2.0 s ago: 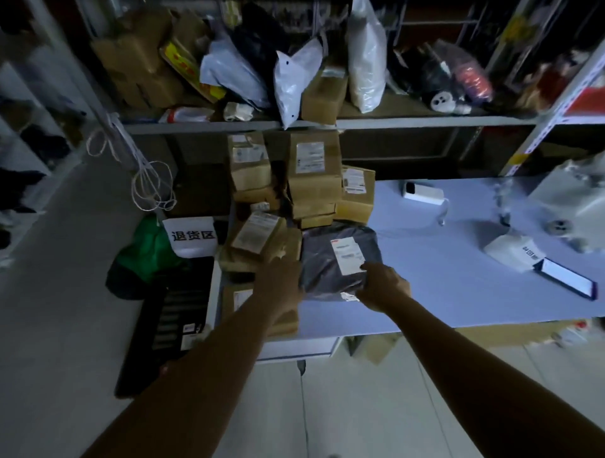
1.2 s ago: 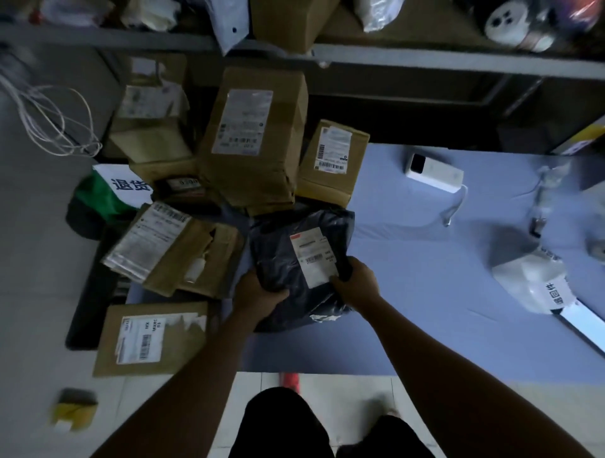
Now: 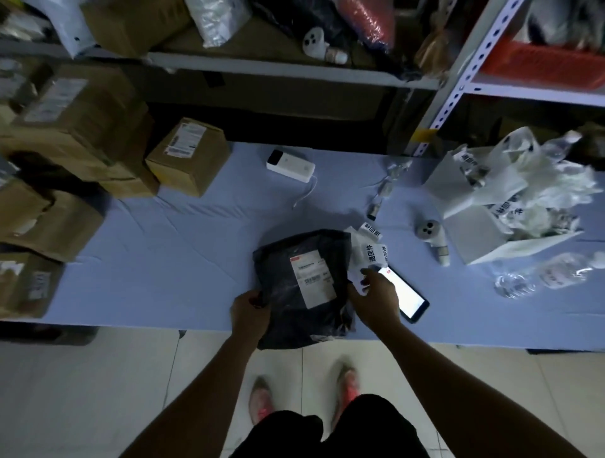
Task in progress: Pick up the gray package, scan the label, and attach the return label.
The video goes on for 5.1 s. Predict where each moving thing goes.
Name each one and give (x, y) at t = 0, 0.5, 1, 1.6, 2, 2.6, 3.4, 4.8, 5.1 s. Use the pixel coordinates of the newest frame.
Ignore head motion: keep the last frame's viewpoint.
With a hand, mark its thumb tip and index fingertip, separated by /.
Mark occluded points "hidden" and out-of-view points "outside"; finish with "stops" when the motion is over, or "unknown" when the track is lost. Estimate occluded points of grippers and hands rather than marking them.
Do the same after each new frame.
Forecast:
gray plastic package: (302, 288) (308, 286) (313, 284) (297, 274) (296, 273) (293, 272) (296, 270) (292, 275) (292, 275)
smartphone scanner: (402, 294) (389, 287) (399, 255) (364, 267) (371, 264) (378, 264) (415, 291) (424, 291) (424, 291)
strip of return labels: (367, 251) (367, 251) (367, 251) (367, 251) (367, 251) (367, 251) (367, 251) (355, 252) (350, 255)
left hand: (265, 308)/(265, 311) (280, 295)/(257, 296) (278, 278)/(277, 283) (261, 257)/(265, 260) (260, 255)/(264, 258) (257, 255)/(257, 256) (323, 262)/(319, 246) (351, 237)/(359, 217) (355, 248)/(362, 247)
right hand: (349, 287)/(360, 273) (374, 290)/(387, 269) (378, 248)/(398, 233) (349, 290)/(343, 245) (357, 285)/(349, 241) (364, 285)/(356, 240) (393, 297)/(404, 268) (366, 265)/(365, 260) (374, 255)/(370, 238)

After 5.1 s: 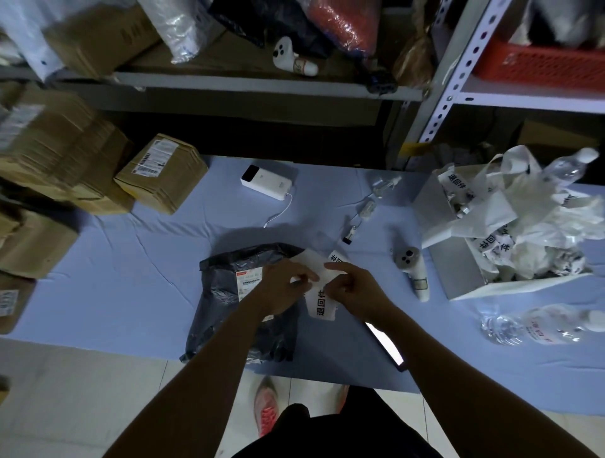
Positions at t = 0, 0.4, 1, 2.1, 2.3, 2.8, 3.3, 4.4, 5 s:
gray plastic package: (243, 305) (243, 305) (243, 305) (243, 305) (243, 305) (243, 305) (243, 305) (227, 319) outside
strip of return labels: (320, 281) (319, 281) (310, 276) (345, 278) (340, 276) stops
white return label sticker: hidden hidden hidden (270, 269) (256, 278) (232, 297) (247, 311) (234, 328) outside
left hand: (310, 282)/(317, 281) (287, 266)/(288, 266) (312, 291)/(310, 283) (260, 262)/(263, 266) (250, 279)/(252, 275) (226, 301)/(222, 284) (241, 311)/(239, 306) (203, 350)/(191, 338) outside
right hand: (330, 291)/(328, 271) (330, 305)/(331, 300) (319, 291)/(311, 293) (299, 277)/(294, 277) (269, 273)/(267, 267) (233, 309)/(233, 281) (258, 309)/(261, 303) (251, 333)/(261, 303) (23, 442)/(30, 403)

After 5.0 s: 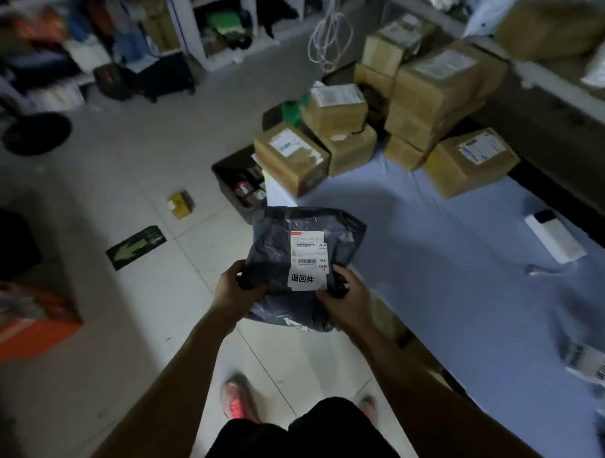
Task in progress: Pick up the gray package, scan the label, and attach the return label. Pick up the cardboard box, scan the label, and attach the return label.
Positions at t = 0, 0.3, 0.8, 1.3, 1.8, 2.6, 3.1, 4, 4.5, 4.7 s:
gray plastic package: (301, 269) (198, 234) (184, 146) (248, 128) (270, 179) (271, 177) (271, 177) hidden hidden hidden
brown cardboard box with shipping label: (446, 77) (446, 77) (446, 77) (446, 77) (446, 77) (446, 77) (446, 77) (446, 77) (455, 80) (460, 82)
white return label sticker: (302, 280) (200, 242) (186, 148) (245, 128) (271, 180) (272, 179) (272, 179) hidden hidden hidden
left hand: (268, 281)/(258, 265) (169, 252)/(161, 235) (161, 152)/(157, 144) (230, 124)/(232, 120) (257, 176)/(261, 172) (243, 70)/(252, 66) (237, 47)/(252, 36) (384, 63)/(390, 59) (446, 70)/(435, 70) (452, 76)/(438, 74)
right hand: (320, 292)/(329, 268) (216, 251)/(229, 230) (190, 148)/(209, 150) (244, 131)/(261, 135) (271, 185)/(280, 184) (270, 92)/(279, 85) (271, 63)/(290, 56) (421, 91)/(448, 90) (460, 71)/(476, 86) (473, 73)/(480, 88)

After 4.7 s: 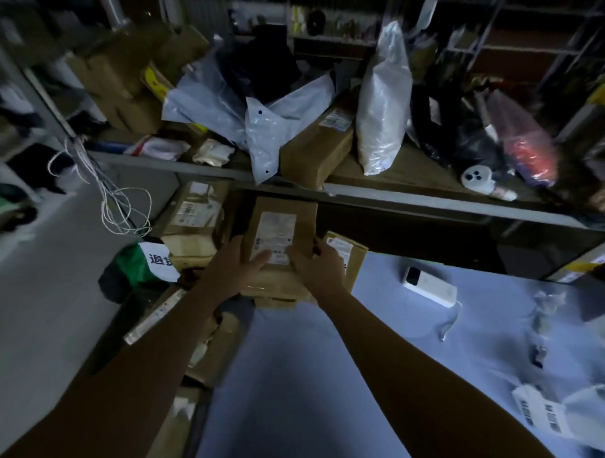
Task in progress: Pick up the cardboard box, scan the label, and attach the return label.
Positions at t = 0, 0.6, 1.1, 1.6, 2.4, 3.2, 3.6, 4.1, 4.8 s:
brown cardboard box with shipping label: (280, 244) (404, 335) (511, 426) (515, 425) (529, 431) (538, 431) (537, 426) (536, 426) (530, 418)
left hand: (270, 251)/(254, 246) (402, 368)/(379, 326) outside/(485, 427) outside/(471, 413) outside/(506, 429) outside/(511, 427) outside/(510, 423) outside/(513, 424) outside/(511, 419)
right hand: (287, 245)/(300, 241) (441, 344)/(428, 332) (543, 439)/(532, 417) (589, 457)/(591, 440) outside outside outside outside outside

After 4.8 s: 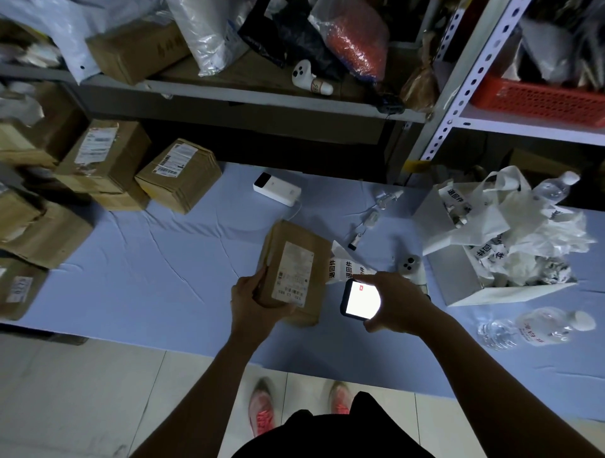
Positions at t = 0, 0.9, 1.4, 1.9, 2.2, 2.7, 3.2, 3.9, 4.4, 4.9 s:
brown cardboard box with shipping label: (294, 272) (274, 268) stops
smartphone scanner: (374, 302) (388, 330) stops
strip of return labels: (348, 267) (348, 267) (355, 272) (335, 272) (328, 278) (324, 285) (334, 293) (349, 294) stops
white return label sticker: hidden hidden hidden hidden hidden hidden (290, 256) (316, 263) (295, 260) (273, 238)
left hand: (297, 306)/(270, 270) (273, 298)/(254, 269) (276, 294)/(254, 272) (273, 294)/(244, 267) (310, 273)/(302, 259) (305, 280)/(307, 275) (278, 257)/(281, 258) (322, 289)/(295, 255) (284, 256)/(285, 256) (266, 236)/(264, 236)
right hand: (358, 325)/(354, 269) (372, 344)/(375, 299) (373, 292)/(379, 273) (340, 279)/(341, 263) (321, 259)/(324, 244) (315, 282)/(317, 264) (336, 288)/(343, 269) (318, 253)/(324, 238) (290, 261)/(297, 247) (281, 237)/(285, 233)

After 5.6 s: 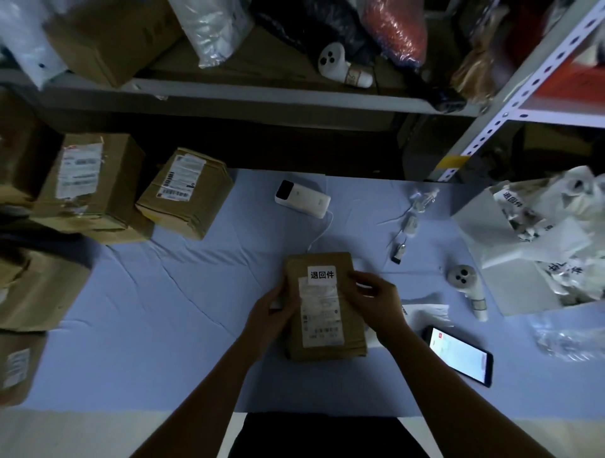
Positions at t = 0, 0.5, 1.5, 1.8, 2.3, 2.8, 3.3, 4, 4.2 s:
brown cardboard box with shipping label: (324, 306) (209, 412) outside outside outside (27, 276) (21, 272) outside outside
white return label sticker: (322, 275) (188, 373) outside outside outside (29, 264) (25, 260) hidden hidden
left hand: (303, 296)/(294, 278) (168, 425)/(160, 392) outside outside outside (17, 296)/(17, 277) (16, 288)/(16, 277) outside outside
right hand: (344, 283)/(349, 272) (228, 380)/(232, 346) outside outside outside (29, 285)/(46, 273) (41, 285)/(56, 273) outside outside

